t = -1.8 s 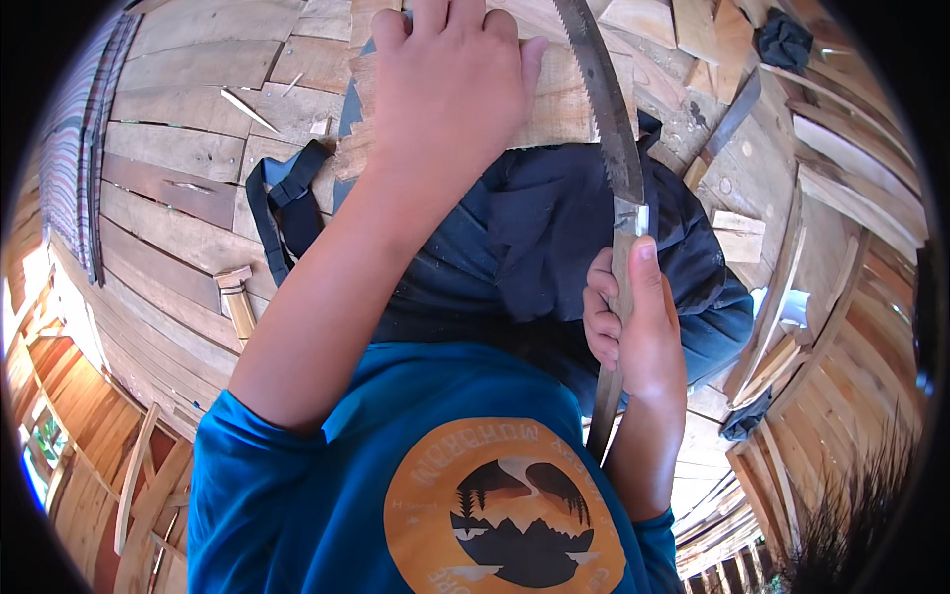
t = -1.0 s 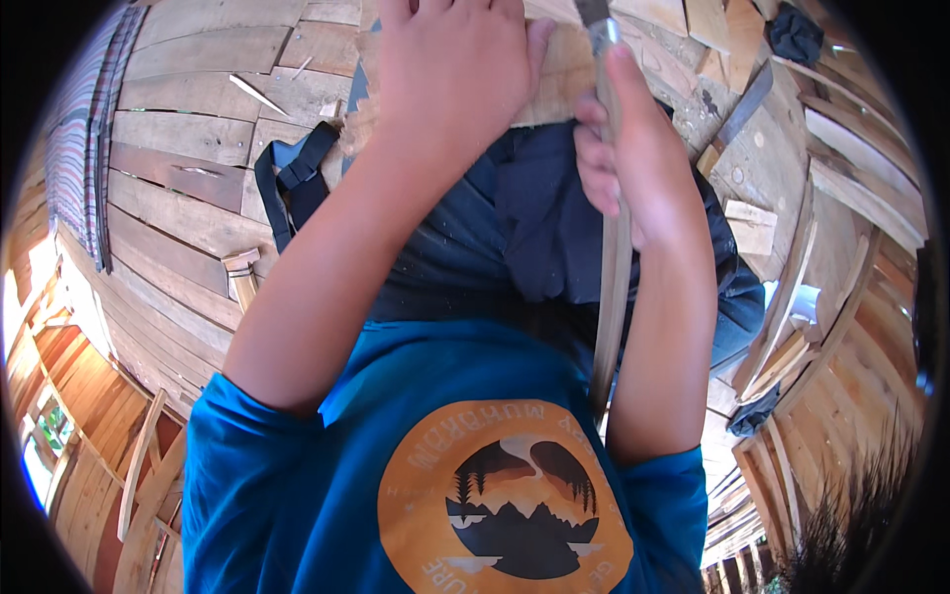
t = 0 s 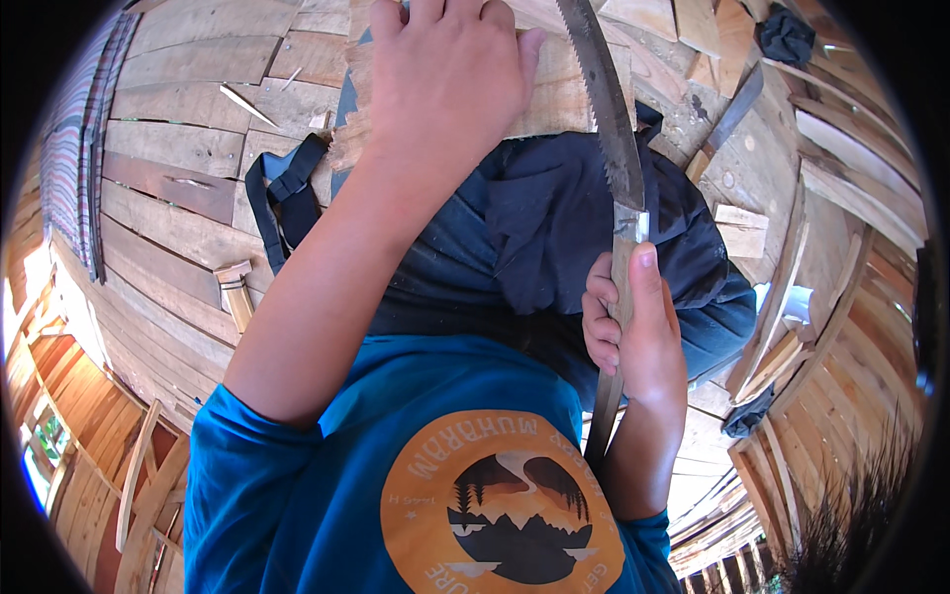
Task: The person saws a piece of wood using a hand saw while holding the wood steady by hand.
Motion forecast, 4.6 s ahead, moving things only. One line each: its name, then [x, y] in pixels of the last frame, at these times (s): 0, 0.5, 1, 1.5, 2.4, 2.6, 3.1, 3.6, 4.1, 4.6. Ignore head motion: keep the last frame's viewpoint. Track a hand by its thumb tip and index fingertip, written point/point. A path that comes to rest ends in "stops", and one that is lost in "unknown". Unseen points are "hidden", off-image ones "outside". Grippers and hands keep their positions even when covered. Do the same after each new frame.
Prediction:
hand saw with wooden handle: [628, 199] [592, 93] [645, 231] [635, 228] [606, 60] [665, 185] [634, 219] [609, 67] [713, 227] [695, 194]
short wooden board with a jagged end: [493, 86] [484, 91] [492, 87] [493, 87] [483, 107] [488, 110] [501, 103] [495, 102] [526, 102] [480, 53]
left hand: [536, 29]/[486, 25] [532, 34]/[481, 27] [538, 31]/[490, 24] [536, 30]/[485, 24] [545, 45]/[497, 36] [555, 48]/[506, 40] [552, 41]/[504, 33] [559, 42]/[509, 33] [576, 106]/[496, 41] [450, 68]/[445, 35]
right hand: [651, 231]/[607, 299] [613, 128]/[584, 205] [670, 269]/[621, 338] [653, 266]/[611, 336] [634, 94]/[599, 178] [689, 232]/[634, 307] [657, 260]/[611, 327] [625, 101]/[592, 180] [722, 287]/[658, 330] [690, 281]/[630, 284]

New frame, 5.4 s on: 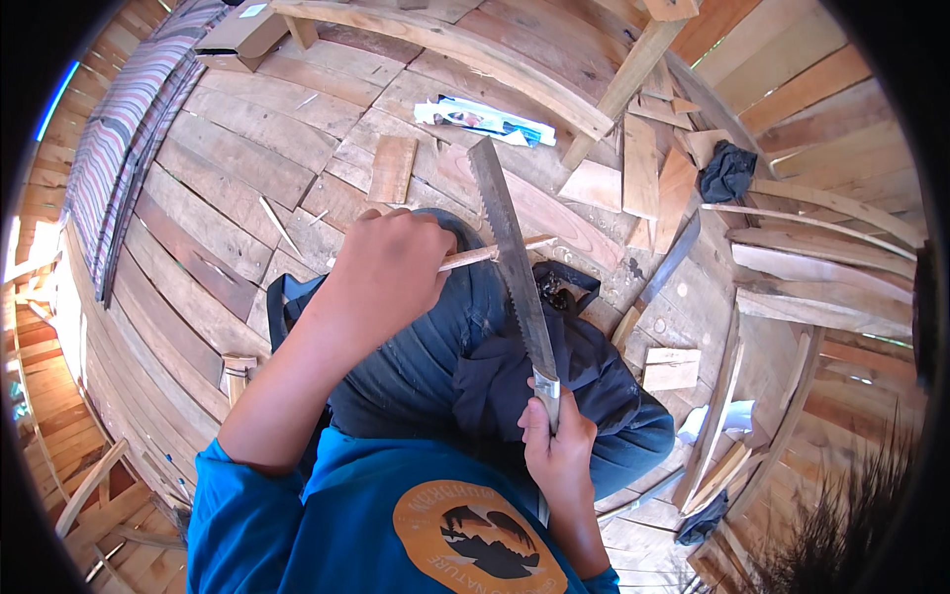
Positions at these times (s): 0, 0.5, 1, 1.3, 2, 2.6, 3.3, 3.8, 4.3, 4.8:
hand saw with wooden handle: [540, 349] [542, 306] [535, 302] [526, 291] [540, 301] [545, 333] [554, 348] [550, 348] [561, 363] [564, 369]
short wooden board with a jagged end: [457, 260] [453, 232] [450, 230] [443, 225] [458, 263] [461, 256] stops
left hand: [437, 269]/[435, 254] [444, 258]/[430, 214] [451, 249]/[430, 219] [451, 248]/[427, 214] [466, 283]/[437, 255] [465, 272]/[438, 247] [463, 278]/[443, 252] [464, 279]/[445, 249] [463, 272]/[442, 248] [463, 269]/[444, 241]
right hand: [527, 403]/[535, 380] [536, 367]/[542, 345] [527, 359]/[536, 342] [519, 341]/[534, 336] [531, 351]/[544, 345] [536, 383]/[548, 374] [546, 394]/[560, 385] [538, 396]/[553, 387] [543, 413]/[566, 398] [548, 415]/[563, 408]

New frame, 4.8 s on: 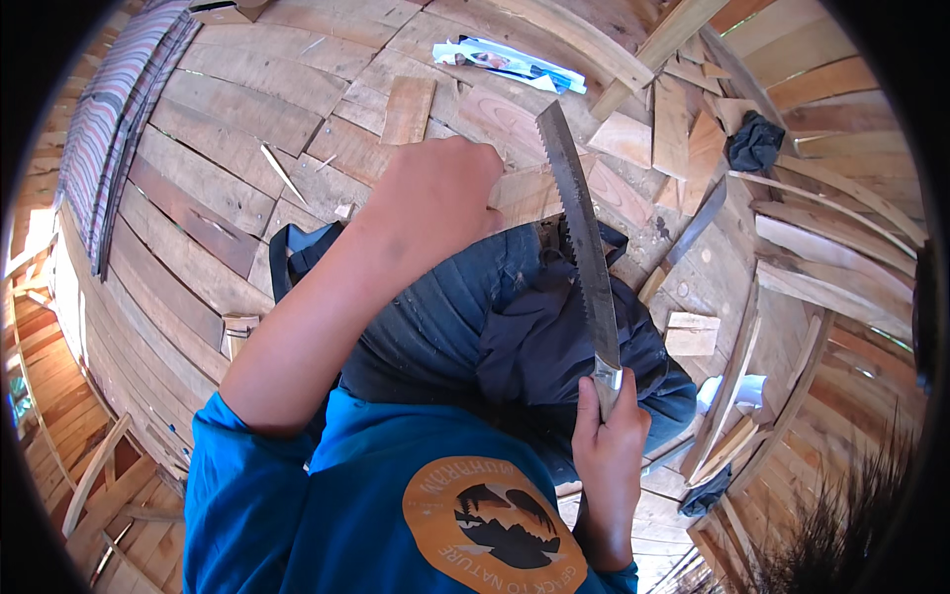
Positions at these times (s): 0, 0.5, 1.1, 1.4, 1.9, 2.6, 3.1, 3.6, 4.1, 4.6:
hand saw with wooden handle: [603, 330] [598, 333] [625, 322] [601, 334] [597, 331] [597, 335] [585, 254] [604, 347] [608, 348] [612, 354]
short wooden board with a jagged end: [496, 200] [496, 200] [495, 206] [497, 207] [495, 205] [495, 206] [499, 224] [507, 218] stops
left hand: [494, 214]/[474, 182] [494, 214]/[476, 182] [494, 218]/[471, 189] [497, 222]/[474, 186] [493, 218]/[477, 185] [496, 221]/[479, 180] [493, 236]/[482, 210] [501, 227]/[487, 195] stops
right hand: [585, 379]/[600, 372] [583, 381]/[599, 375] [604, 372]/[621, 365] [584, 386]/[599, 378] [583, 380]/[601, 372] [580, 380]/[596, 375] [578, 312]/[595, 304] [584, 390]/[599, 386] [588, 390]/[606, 386] [591, 398]/[609, 390]

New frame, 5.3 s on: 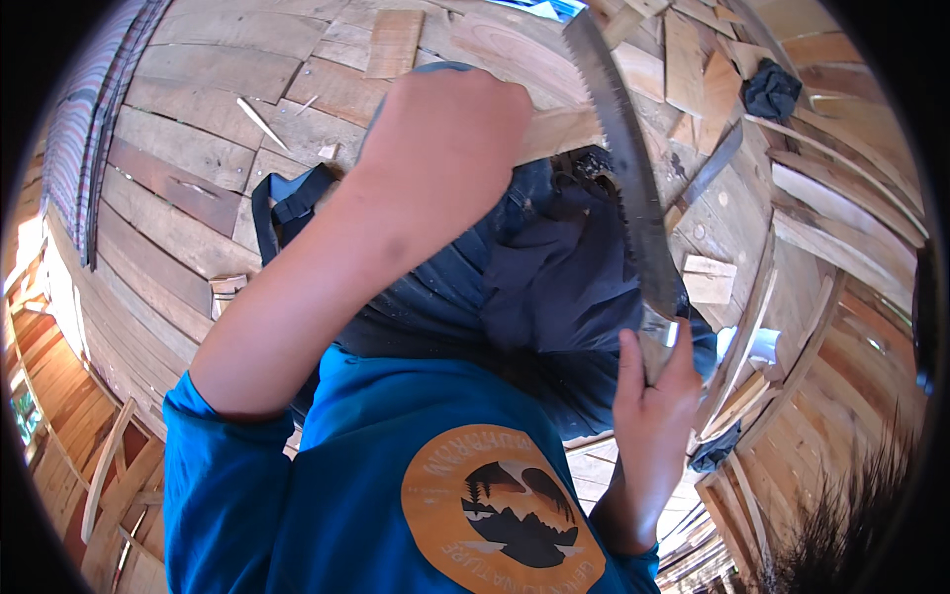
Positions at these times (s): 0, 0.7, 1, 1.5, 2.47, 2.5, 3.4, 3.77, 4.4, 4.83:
hand saw with wooden handle: [655, 282] [639, 292] [635, 294] [624, 181] [636, 299] [635, 299] [646, 308] [637, 296] [650, 310] [640, 300]
short wooden board with a jagged end: [511, 141] [511, 139] [510, 139] [521, 160] [511, 144] [511, 144] [510, 148] [514, 147] [517, 153] [519, 156]
left hand: [503, 144]/[489, 116] [504, 143]/[490, 108] [504, 143]/[490, 105] [508, 173]/[506, 144] [501, 150]/[493, 108] [501, 150]/[492, 108] [504, 154]/[500, 114] [499, 155]/[494, 112] [508, 157]/[510, 120] [509, 162]/[517, 128]
right hand: [631, 331]/[654, 325] [614, 341]/[633, 336] [611, 341]/[630, 338] [601, 232]/[628, 218] [610, 347]/[630, 342] [609, 346]/[630, 342] [616, 355]/[640, 347] [612, 343]/[634, 337] [620, 360]/[646, 350] [611, 345]/[638, 331]

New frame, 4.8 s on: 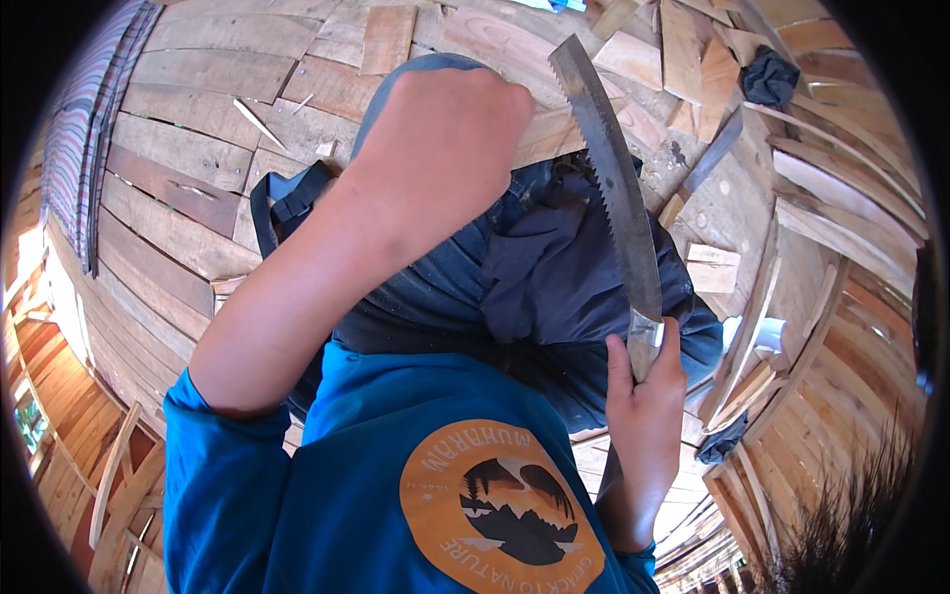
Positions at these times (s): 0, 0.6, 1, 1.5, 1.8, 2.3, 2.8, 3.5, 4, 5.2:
hand saw with wooden handle: [641, 285] [623, 237] [600, 113] [657, 196] [619, 226] [617, 230] [629, 228] [627, 235] [660, 250] [564, 174]
short wooden board with a jagged end: [512, 143] [511, 218] [488, 120] [483, 106] [479, 107] [483, 105] [476, 117] [483, 112] [487, 125] [471, 98]
left hand: [502, 149]/[510, 115] [504, 213]/[504, 218] [470, 119]/[456, 116] [473, 123]/[442, 104] [472, 123]/[441, 101] [473, 120]/[444, 97] [456, 114]/[462, 108] [484, 118]/[466, 100] [486, 139]/[460, 111] [440, 93]/[439, 57]
right hand: [613, 332]/[640, 317] [602, 291]/[635, 275] [597, 191]/[604, 176] [668, 277]/[666, 254] [620, 303]/[628, 275] [619, 309]/[629, 280] [624, 297]/[645, 282] [616, 297]/[635, 289] [637, 313]/[652, 304] [562, 224]/[578, 232]

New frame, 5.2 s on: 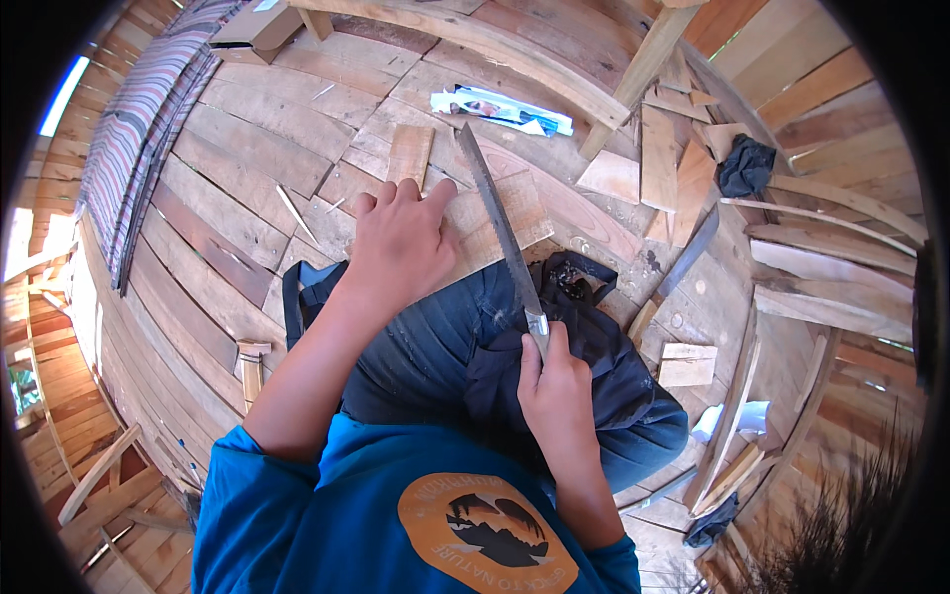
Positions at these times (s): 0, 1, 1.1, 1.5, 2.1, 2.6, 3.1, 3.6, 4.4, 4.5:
hand saw with wooden handle: [530, 297] [536, 288] [530, 295] [528, 302] [525, 287] [517, 266] [529, 291] [535, 313] [537, 305] [529, 253]
short wooden board with a jagged end: [463, 235] [472, 229] [473, 231] [471, 227] [470, 237] [456, 222] [463, 225] [464, 216] [461, 210] [469, 205]
left hand: [439, 230]/[441, 198] [472, 193]/[459, 201] [472, 195]/[457, 203] [470, 188]/[451, 201] [465, 179]/[449, 199] [453, 156]/[440, 183] [455, 154]/[444, 176] [461, 163]/[458, 162] [453, 153]/[442, 154] [455, 151]/[447, 156]
right hand: [526, 337]/[539, 342] [535, 329]/[546, 328] [530, 334]/[541, 331] [525, 340]/[539, 341] [519, 332]/[532, 334] [515, 323]/[525, 317] [522, 345]/[536, 335] [525, 365]/[537, 357] [526, 352]/[538, 343] [523, 308]/[537, 302]

